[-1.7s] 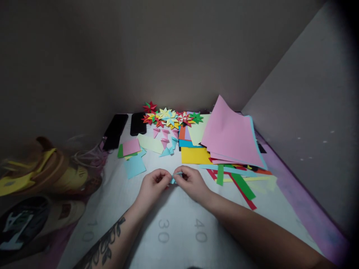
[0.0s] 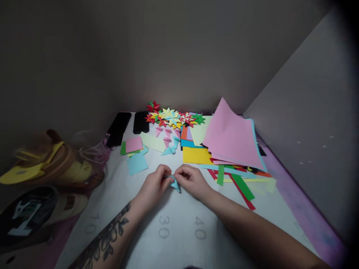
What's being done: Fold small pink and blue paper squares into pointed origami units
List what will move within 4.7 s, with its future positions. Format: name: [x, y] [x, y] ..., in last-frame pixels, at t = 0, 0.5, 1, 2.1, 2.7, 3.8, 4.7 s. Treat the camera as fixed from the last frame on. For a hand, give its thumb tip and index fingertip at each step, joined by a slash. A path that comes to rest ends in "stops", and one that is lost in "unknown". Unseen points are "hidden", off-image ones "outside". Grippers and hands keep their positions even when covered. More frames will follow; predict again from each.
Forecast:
folded light blue origami paper: [175, 184] [173, 177] [171, 178] [165, 170] [175, 173] [172, 172] [175, 181]
left hand: [170, 179]/[170, 175] [171, 176]/[167, 168] [169, 171]/[167, 170] [162, 164]/[159, 162] [172, 176]/[172, 169] [170, 173]/[169, 172] [173, 176]/[174, 178]
right hand: [176, 176]/[176, 179] [176, 174]/[178, 178] [174, 176]/[178, 181] [176, 176]/[178, 175] [180, 170]/[175, 162] [174, 170]/[174, 168] [178, 177]/[176, 180]

